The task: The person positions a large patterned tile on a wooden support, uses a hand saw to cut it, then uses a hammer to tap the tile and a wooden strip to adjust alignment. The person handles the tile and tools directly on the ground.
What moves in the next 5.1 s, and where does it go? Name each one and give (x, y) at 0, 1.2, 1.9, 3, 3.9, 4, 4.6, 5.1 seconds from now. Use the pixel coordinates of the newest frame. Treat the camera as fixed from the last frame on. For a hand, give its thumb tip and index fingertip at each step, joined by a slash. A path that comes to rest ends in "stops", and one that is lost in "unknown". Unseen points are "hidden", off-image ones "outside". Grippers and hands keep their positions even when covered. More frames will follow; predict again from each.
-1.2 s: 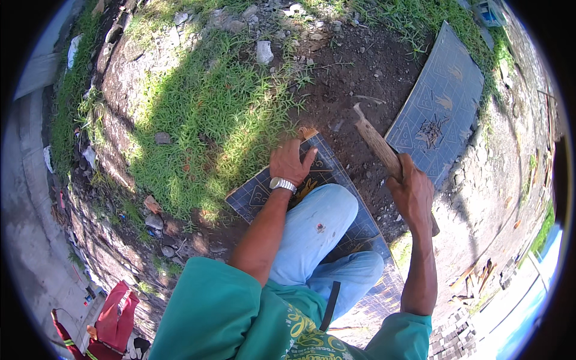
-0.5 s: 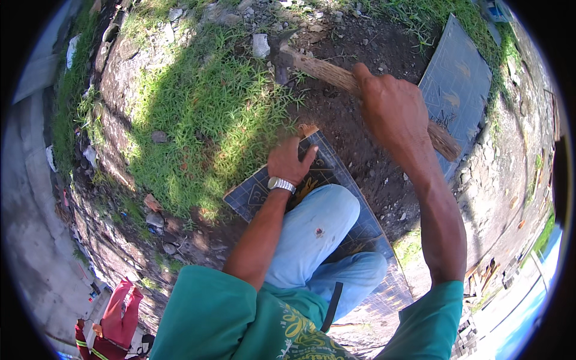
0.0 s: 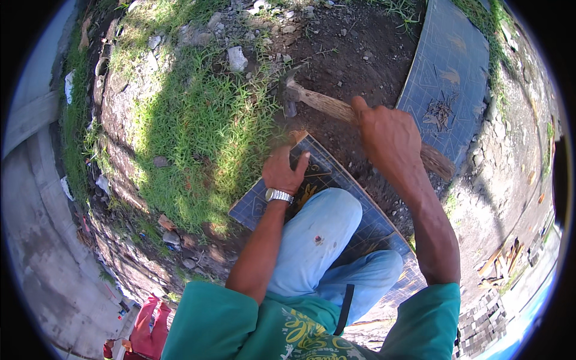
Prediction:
claw hammer with wooden handle: (349, 114) (383, 183) (367, 172) (373, 257) (383, 240) stops
small bunch of nails: hidden hidden hidden hidden hidden hidden (447, 123) (441, 166)
left hand: (308, 154)/(289, 147) (296, 127)/(284, 129) (295, 127)/(289, 132) (288, 133)/(283, 131) (301, 128)/(298, 118) (302, 129)/(300, 120) (308, 130)/(304, 121) (312, 123)/(305, 117)
right hand: (366, 128)/(364, 114) (384, 206)/(392, 206) (368, 186)/(376, 182) (371, 273)/(379, 269) (440, 118)/(448, 97) (436, 114)/(439, 91) (447, 122)/(451, 118) (446, 164)/(448, 160)

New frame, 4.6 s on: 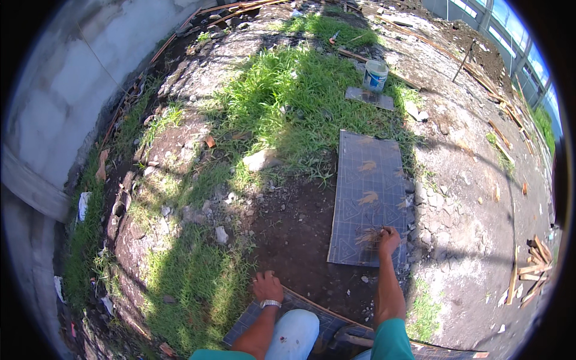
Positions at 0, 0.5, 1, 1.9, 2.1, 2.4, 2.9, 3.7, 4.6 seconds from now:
claw hammer with wooden handle: (358, 340) (358, 340) (358, 340) (358, 340) (358, 340) (358, 340) (358, 340) (364, 336) (373, 348)
small bunch of nails: (383, 232) (381, 265) (324, 335) outside outside outside outside (265, 298) (289, 299)
left hand: (274, 277)/(271, 273) (276, 272)/(271, 270) (311, 315)/(327, 323) outside/(350, 358) outside outside outside (267, 292)/(267, 293) (295, 304)/(290, 301)
right hand: (382, 232)/(385, 226) (383, 262)/(385, 258) (321, 340)/(324, 337) outside outside outside outside (365, 337)/(370, 330) (369, 353)/(375, 346)

